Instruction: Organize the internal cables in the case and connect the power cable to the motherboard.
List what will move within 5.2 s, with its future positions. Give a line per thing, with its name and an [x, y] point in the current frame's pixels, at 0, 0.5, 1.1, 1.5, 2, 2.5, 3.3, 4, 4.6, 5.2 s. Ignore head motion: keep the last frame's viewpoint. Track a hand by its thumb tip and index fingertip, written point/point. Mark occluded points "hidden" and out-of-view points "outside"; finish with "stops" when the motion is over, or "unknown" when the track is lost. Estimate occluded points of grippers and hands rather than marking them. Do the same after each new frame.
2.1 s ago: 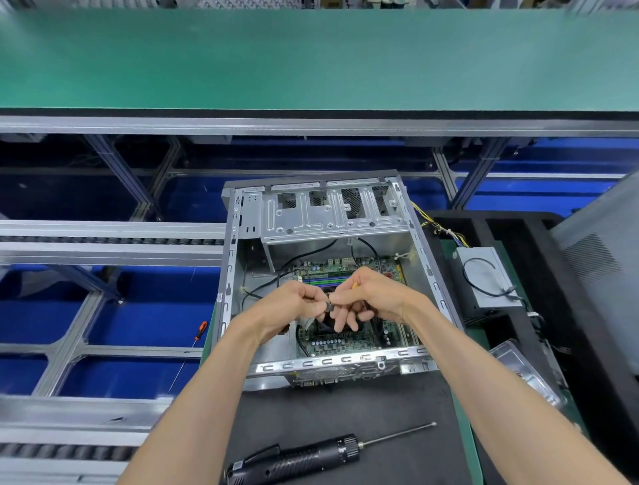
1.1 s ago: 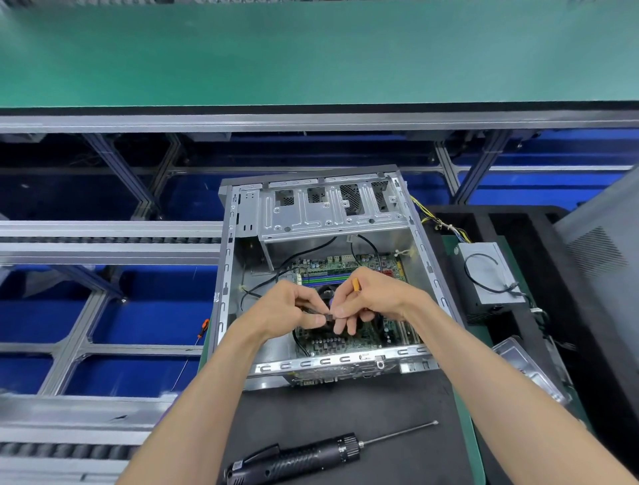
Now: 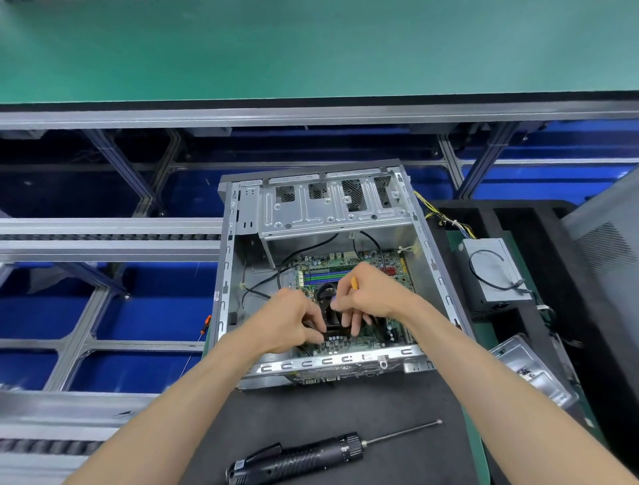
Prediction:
black cable with orange connector: [354, 283] [346, 288] [342, 294] [341, 295] [340, 297] [339, 299] [337, 323] [346, 357] stops
short black cable with white label: [321, 330] [310, 346] [306, 351] [312, 348] stops
left hand: [325, 337]/[325, 331] [311, 349]/[316, 345] [306, 338]/[308, 337] [320, 357]/[324, 349] [317, 355]/[321, 352] [319, 351]/[321, 352] [313, 353]/[317, 357] [314, 349]/[323, 354] [319, 347]/[312, 348] [318, 349]/[320, 351]
right hand: [334, 304]/[343, 313] [332, 295]/[341, 303] [334, 296]/[339, 300] [333, 297]/[338, 300] [332, 297]/[336, 301] [331, 301]/[335, 302] [346, 329]/[343, 335] [338, 353]/[350, 357] [339, 353]/[345, 360] [344, 354]/[354, 357]

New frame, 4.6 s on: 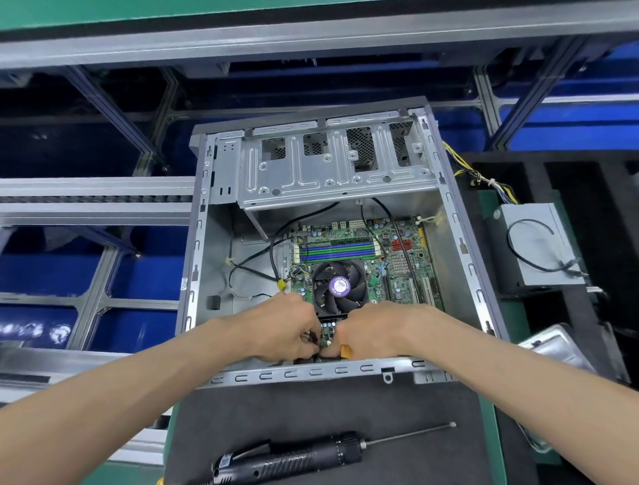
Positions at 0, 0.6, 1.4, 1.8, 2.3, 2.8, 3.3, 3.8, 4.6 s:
left hand: [314, 339]/[307, 338] [313, 342]/[316, 342] [315, 344]/[323, 344] [320, 351]/[323, 346] [319, 354]/[317, 345] [319, 356]/[310, 345] [322, 354]/[302, 342] [318, 338]/[308, 341] [321, 346]/[301, 344]
right hand: [337, 348]/[346, 352] [343, 348]/[356, 350] [337, 353]/[350, 354] [346, 344]/[367, 345] [351, 345]/[366, 346] [349, 345]/[355, 349] [352, 344]/[365, 347] [350, 344]/[365, 347] [343, 349]/[353, 353]

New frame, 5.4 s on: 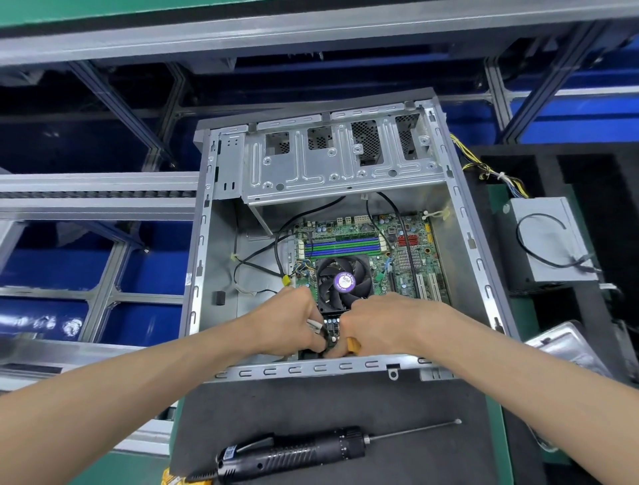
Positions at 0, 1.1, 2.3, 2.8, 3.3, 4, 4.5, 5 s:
right hand: [347, 344]/[345, 346] [344, 333]/[335, 338] [352, 336]/[356, 338] [349, 333]/[335, 336] [350, 333]/[337, 337] [337, 339]/[333, 340] [351, 329]/[361, 332] [350, 333]/[346, 334]

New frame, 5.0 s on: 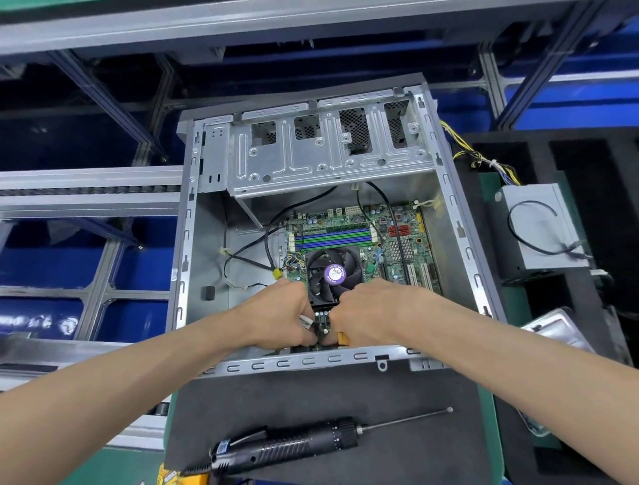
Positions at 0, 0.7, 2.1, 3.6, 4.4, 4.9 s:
black cable with orange connector: [342, 339] [342, 338] [342, 340] [358, 332] [364, 339] [364, 339]
left hand: [317, 332]/[308, 329] [311, 335]/[310, 335] [309, 337]/[301, 335] [291, 316]/[302, 329] [275, 282]/[280, 279] [275, 253]/[252, 233]
right hand: [341, 325]/[338, 326] [341, 328]/[350, 327] [327, 333]/[326, 332] [380, 320]/[356, 347] [406, 275]/[390, 285] [382, 234]/[378, 238]

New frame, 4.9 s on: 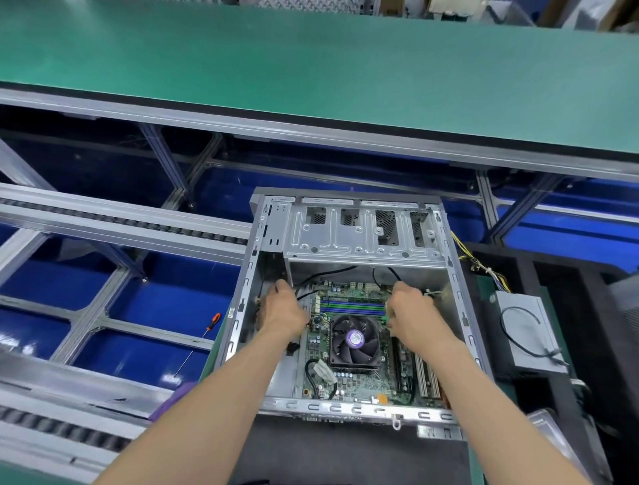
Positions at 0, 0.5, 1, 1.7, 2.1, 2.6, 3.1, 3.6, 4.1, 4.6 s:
black cable with green connector: hidden [327, 287] [324, 276] [324, 275] [324, 277] [313, 288] [310, 290] hidden hidden hidden
black cable with yellow connector: hidden hidden hidden hidden hidden hidden hidden hidden [387, 337] [375, 297]
thin black wire with white connector: hidden hidden hidden hidden hidden hidden hidden hidden [303, 299] [321, 288]
left hand: [303, 312]/[286, 291] [293, 297]/[293, 311] [301, 303]/[292, 285] [295, 305]/[307, 298] [296, 311]/[309, 284] [302, 309]/[309, 287] [299, 308]/[304, 292] [289, 290]/[288, 295] [296, 301]/[303, 291] [317, 289]/[319, 287]
right hand: [397, 312]/[394, 315] [330, 284]/[331, 285] [326, 275]/[322, 278] [326, 275]/[326, 275] [326, 273]/[321, 274] [318, 282]/[317, 283] [318, 284]/[315, 287] [321, 281]/[318, 280] [389, 304]/[355, 308] [377, 308]/[375, 311]

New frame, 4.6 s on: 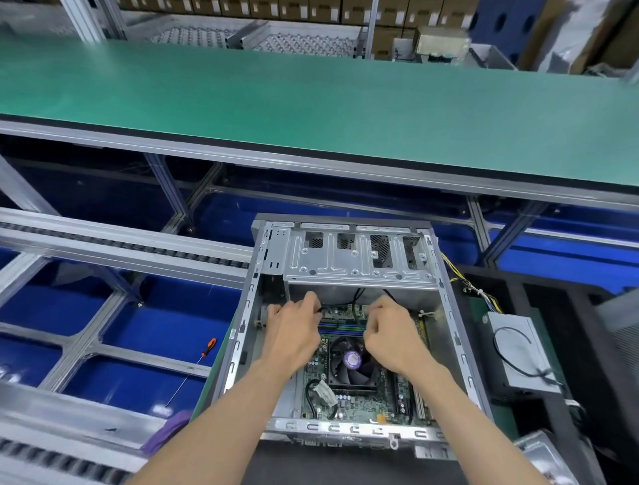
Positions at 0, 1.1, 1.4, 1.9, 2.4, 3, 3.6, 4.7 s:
black cable with yellow connector: [371, 318] [361, 313] [365, 323] [367, 328] [366, 321] [372, 320] [396, 319] [407, 323]
thin black wire with white connector: [319, 309] [331, 311] [337, 304] [345, 309] [347, 306] [358, 306] [376, 299] [405, 296]
left hand: [315, 311]/[317, 308] [331, 311]/[334, 310] [330, 305]/[327, 295] [341, 314]/[339, 300] [340, 313]/[339, 301] [356, 302]/[357, 297] [386, 302]/[378, 311] [406, 301]/[403, 297]
right hand: [373, 329]/[371, 331] [366, 310]/[360, 314] [374, 318]/[367, 329] [380, 331]/[369, 334] [375, 323]/[366, 322] [368, 323]/[363, 333] [397, 333]/[405, 325] [390, 344]/[394, 335]

